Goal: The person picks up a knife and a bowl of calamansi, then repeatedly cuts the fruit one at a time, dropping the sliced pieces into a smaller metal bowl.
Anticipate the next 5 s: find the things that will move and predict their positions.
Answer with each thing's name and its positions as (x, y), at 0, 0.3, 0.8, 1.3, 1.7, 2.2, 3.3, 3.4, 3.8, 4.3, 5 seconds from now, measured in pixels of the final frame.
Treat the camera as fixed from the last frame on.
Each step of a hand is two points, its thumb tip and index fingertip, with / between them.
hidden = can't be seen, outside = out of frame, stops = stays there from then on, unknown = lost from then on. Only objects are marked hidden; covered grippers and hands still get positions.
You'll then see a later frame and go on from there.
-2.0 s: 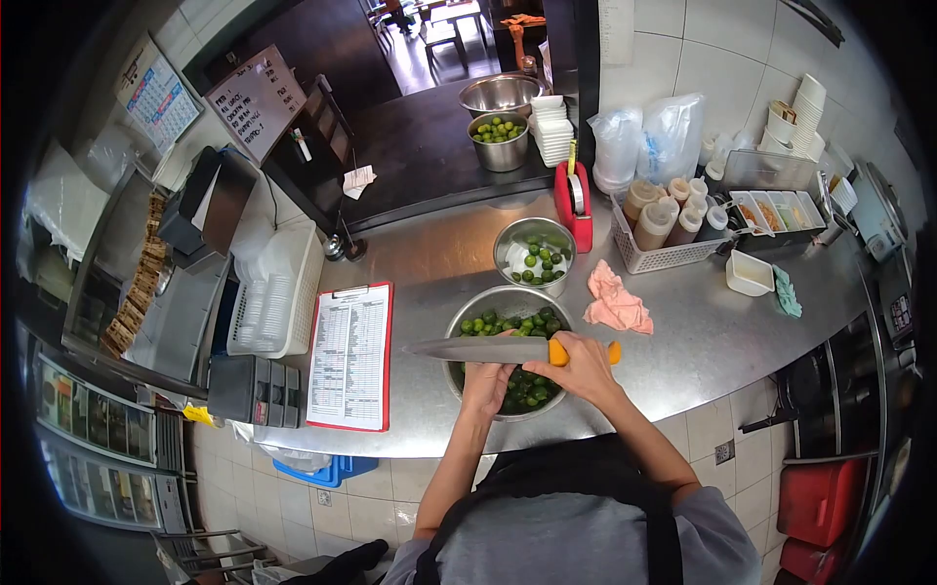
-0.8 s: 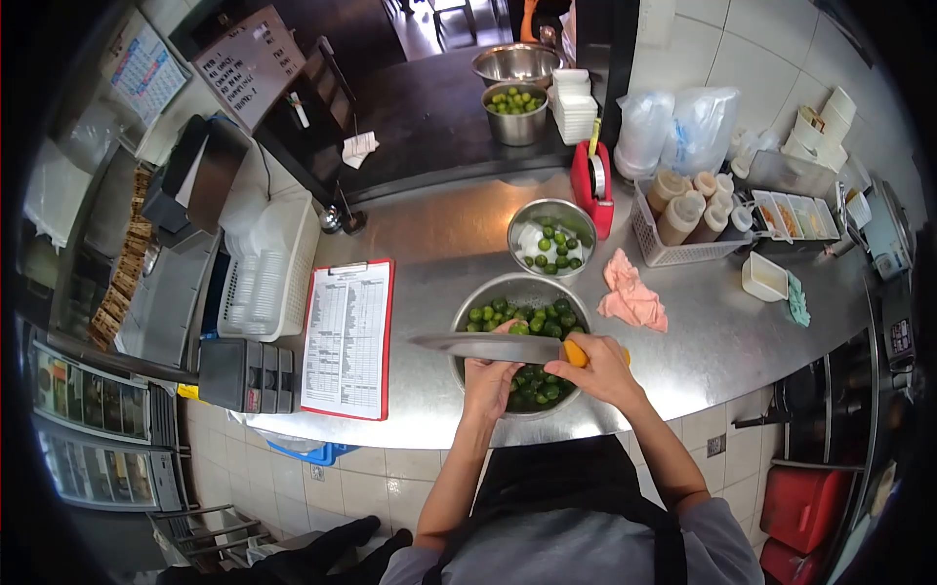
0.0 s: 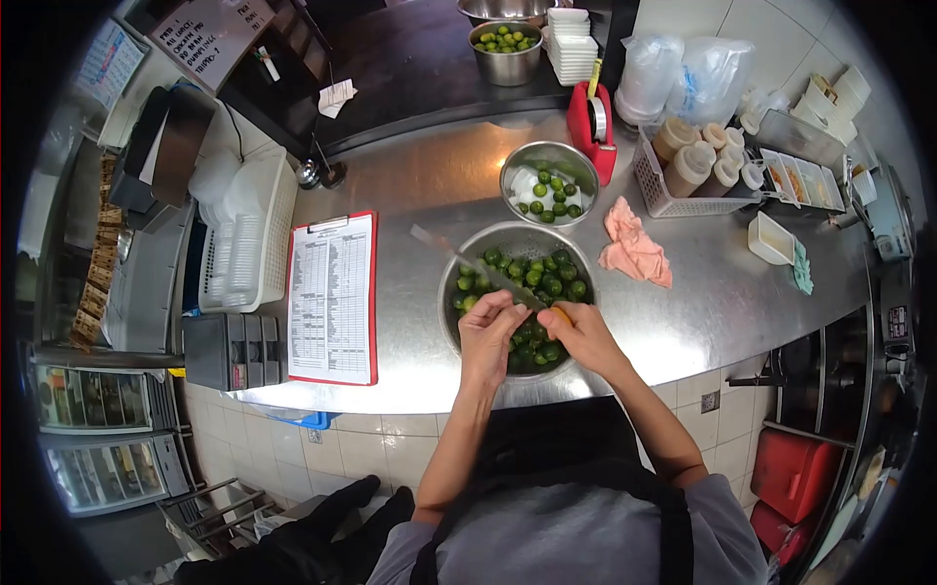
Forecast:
large knife with orange handle: (505, 284) (510, 272) (511, 333) (516, 333) (534, 304) (576, 250) (561, 242) (557, 245) (520, 246) (515, 315) (520, 294)
small green calamansi: hidden hidden hidden hidden hidden hidden (535, 303) (536, 304) (511, 289) (527, 295) (532, 316)
left hand: (520, 308)/(515, 288) (522, 310)/(518, 290) (521, 307)/(522, 293) (517, 312)/(523, 300) (509, 294)/(518, 283) (572, 272)/(558, 260) (537, 317)/(532, 292) (537, 318)/(534, 292) (503, 300)/(504, 276) (517, 308)/(516, 287) (535, 319)/(527, 299)
right hand: (536, 316)/(556, 331) (549, 312)/(567, 331) (538, 355)/(570, 323) (541, 346)/(582, 321) (567, 325)/(599, 319) (599, 277)/(583, 314) (552, 306)/(556, 303) (552, 307)/(556, 303) (550, 296)/(571, 299) (535, 341)/(572, 317) (550, 333)/(567, 345)

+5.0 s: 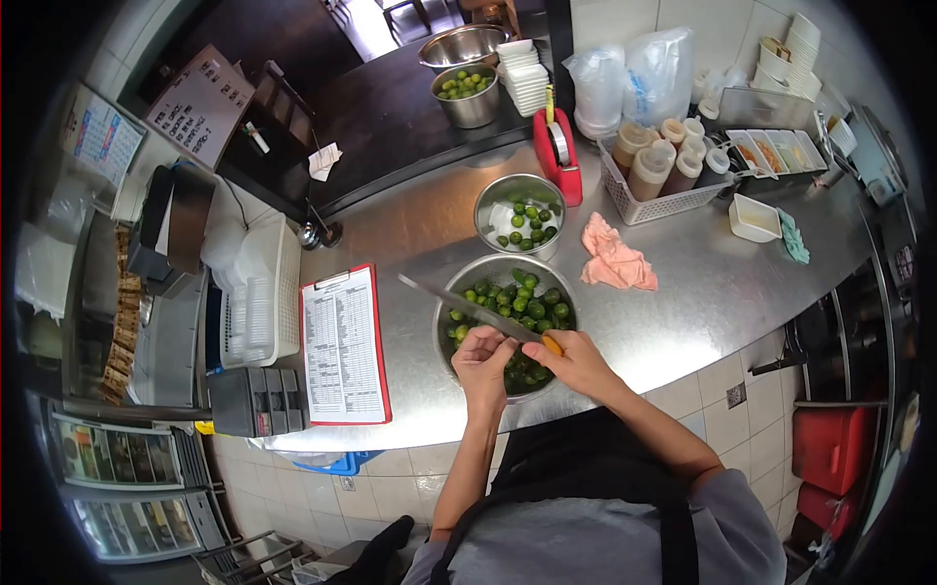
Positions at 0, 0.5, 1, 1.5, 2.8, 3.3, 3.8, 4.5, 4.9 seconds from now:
large knife with orange handle: (495, 319) (492, 303) (504, 333) (500, 333) (514, 338) (532, 320) (542, 282) (502, 337) (500, 344)
small green calamansi: hidden hidden hidden hidden hidden hidden (531, 310) (504, 325) (505, 324)
left hand: (512, 339)/(502, 323) (509, 335)/(498, 319) (499, 332)/(497, 314) (505, 337)/(495, 323) (491, 334)/(486, 322) (497, 305)/(496, 294) (533, 316)/(529, 297) (495, 338)/(497, 318) (497, 337)/(495, 317)
right hand: (524, 349)/(549, 359) (531, 330)/(544, 360) (522, 356)/(557, 341) (519, 355)/(553, 347) (526, 360)/(564, 338) (547, 338)/(576, 327) (574, 313)/(585, 330) (521, 359)/(552, 336) (519, 365)/(551, 339)

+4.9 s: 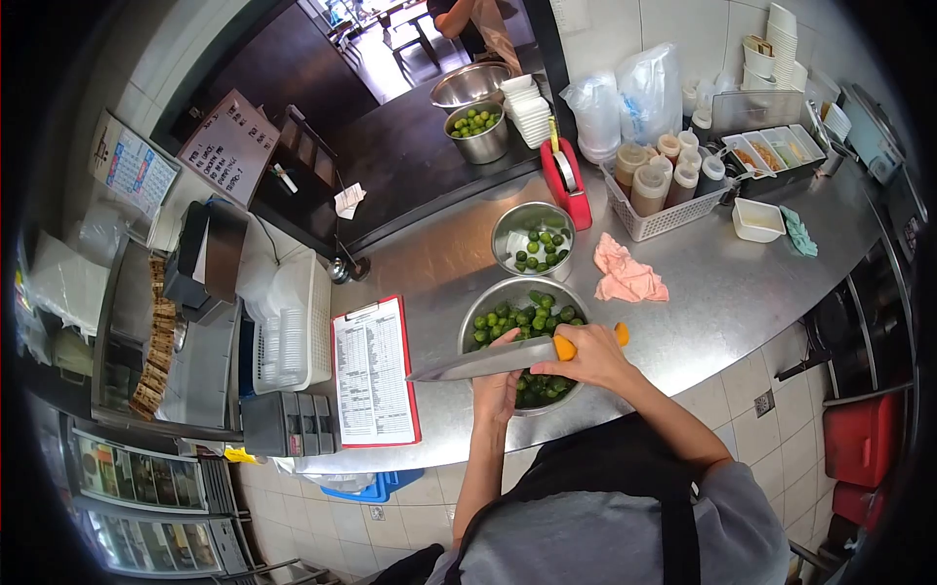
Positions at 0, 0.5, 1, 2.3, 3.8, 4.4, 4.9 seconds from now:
large knife with orange handle: (518, 355) (509, 342) (497, 329) (523, 323) (543, 311) (530, 321) (511, 365)
left hand: (515, 350)/(513, 333) (523, 354)/(511, 341) (519, 352)/(506, 340) (520, 347)/(508, 334) (517, 280)/(510, 271) (536, 359)/(530, 344) (500, 355)/(504, 339)
right hand: (536, 372)/(566, 348) (534, 362)/(561, 362) (535, 349)/(554, 370) (542, 340)/(558, 370) (566, 333)/(592, 332) (557, 340)/(585, 345) (531, 383)/(563, 360)

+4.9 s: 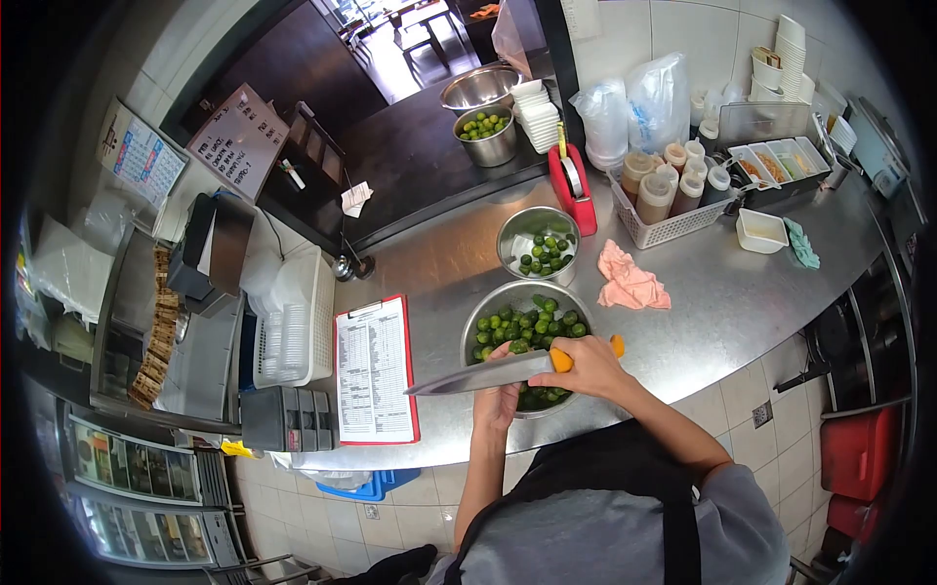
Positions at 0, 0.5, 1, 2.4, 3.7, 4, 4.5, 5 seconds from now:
large knife with orange handle: (514, 367) (517, 361) (508, 343) (512, 357) (517, 321) (514, 365) (527, 359) (543, 345)
left hand: (503, 357)/(507, 341) (517, 359)/(513, 341) (525, 362)/(513, 351) (514, 358)/(510, 340) (518, 356)/(510, 342) (508, 357)/(509, 343) (503, 352)/(505, 341) (505, 339)/(508, 329)
right hand: (533, 385)/(565, 364) (537, 379)/(565, 353) (532, 365)/(560, 375) (531, 376)/(563, 359) (544, 343)/(565, 367) (534, 385)/(565, 357) (543, 380)/(576, 352) (558, 363)/(591, 346)

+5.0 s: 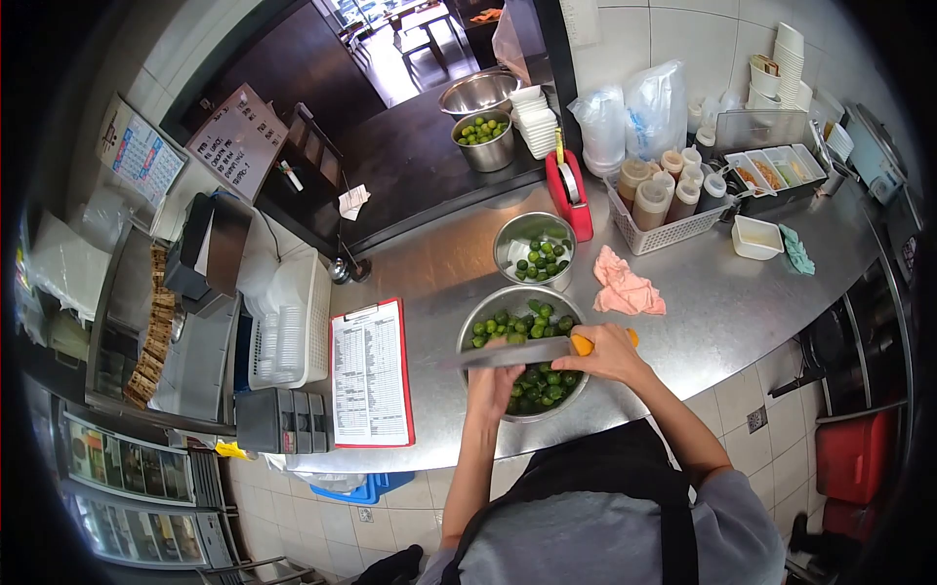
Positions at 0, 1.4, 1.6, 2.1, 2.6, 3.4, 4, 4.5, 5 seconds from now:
large knife with orange handle: (539, 350) (516, 365) (518, 361) (513, 362) (503, 340) (508, 358) (507, 351) (513, 359) (526, 363)
left hand: (500, 343)/(504, 334) (502, 357)/(507, 338) (501, 356)/(507, 338) (506, 357)/(508, 340) (518, 359)/(507, 346) (510, 358)/(504, 338) (516, 361)/(505, 348) (513, 358)/(505, 343) (507, 352)/(505, 338)
right hand: (554, 368)/(586, 351) (534, 383)/(564, 364) (536, 381)/(566, 358) (534, 381)/(561, 354) (529, 367)/(549, 373) (527, 379)/(560, 364) (527, 372)/(555, 370) (532, 375)/(565, 363) (540, 382)/(573, 357)

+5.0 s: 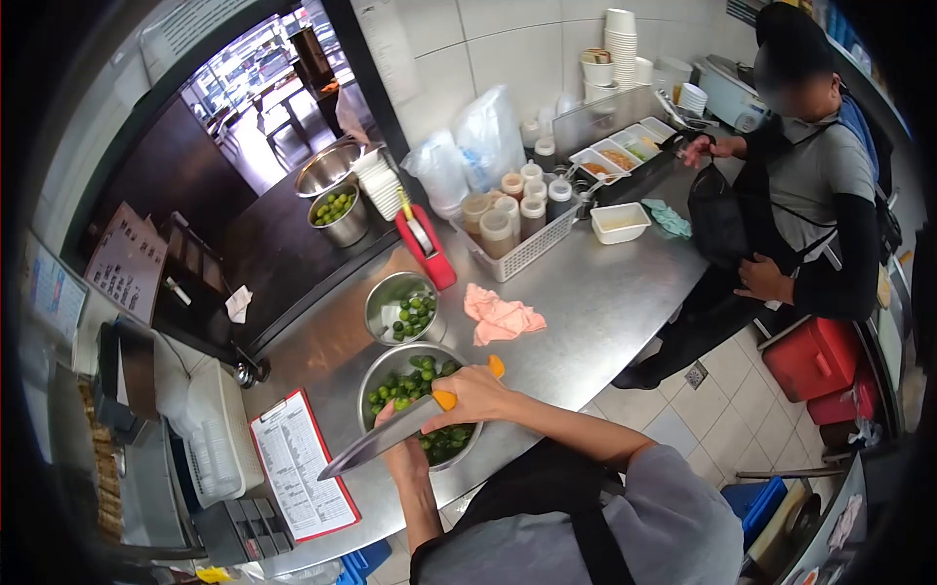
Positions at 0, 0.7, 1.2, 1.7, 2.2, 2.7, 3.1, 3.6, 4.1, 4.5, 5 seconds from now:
large knife with orange handle: (413, 417) (425, 406) (408, 386) (426, 353) (420, 375) stops
left hand: (393, 412)/(390, 400) (388, 420)/(388, 406) (395, 333)/(376, 315) (411, 423)/(405, 408) (428, 434)/(419, 422) (426, 433)/(418, 420) (423, 432)/(418, 419) (418, 427)/(417, 415) (418, 427)/(418, 415) (418, 427)/(417, 414) (419, 428)/(410, 412)
right hand: (429, 430)/(456, 398) (439, 420)/(467, 391) (437, 393)/(463, 402) (459, 372)/(480, 400) (452, 389)/(477, 414) stops

